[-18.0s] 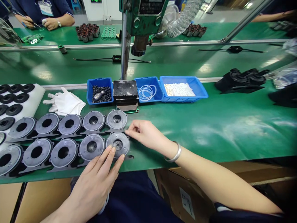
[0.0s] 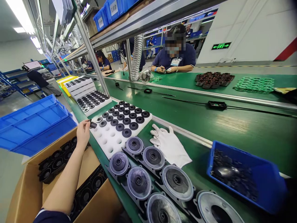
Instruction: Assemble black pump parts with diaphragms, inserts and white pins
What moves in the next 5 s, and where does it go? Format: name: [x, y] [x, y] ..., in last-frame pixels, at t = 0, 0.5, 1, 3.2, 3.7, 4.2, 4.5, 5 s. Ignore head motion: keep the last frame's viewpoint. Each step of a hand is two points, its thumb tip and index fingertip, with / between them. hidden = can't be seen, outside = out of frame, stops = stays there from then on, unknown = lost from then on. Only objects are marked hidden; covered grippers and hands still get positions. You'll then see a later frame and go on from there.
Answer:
black round pump insert: [93, 125] [128, 153] [180, 191] [226, 222] stops
black round pump insert: [103, 123] [103, 123] [103, 123] [103, 122] [114, 133] [178, 183] outside outside
left hand: [91, 122]/[91, 125] [120, 144]/[132, 146] outside/[196, 204] [106, 125]/[103, 123] [106, 127]/[109, 128] [153, 159]/[168, 162] outside outside

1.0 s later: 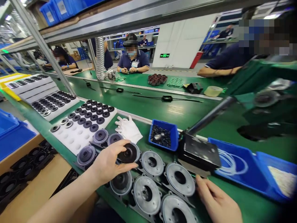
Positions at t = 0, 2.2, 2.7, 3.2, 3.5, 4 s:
black round pump insert: [127, 152] [153, 162] stops
black round pump insert: [69, 125] [69, 122] [76, 125] [117, 143] [134, 164] [150, 196]
left hand: [134, 165]/[128, 152] [73, 124]/[70, 123] [68, 122]/[73, 124] [108, 136]/[118, 136] [135, 173]/[131, 161] [150, 215]/[153, 196]

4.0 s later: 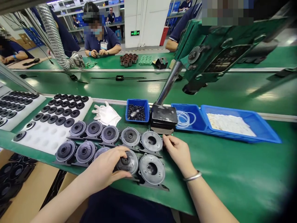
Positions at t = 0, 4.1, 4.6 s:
black round pump insert: [19, 136] [94, 125] [152, 130]
left hand: [128, 174]/[129, 160] [90, 121]/[97, 121] [144, 127]/[141, 128]

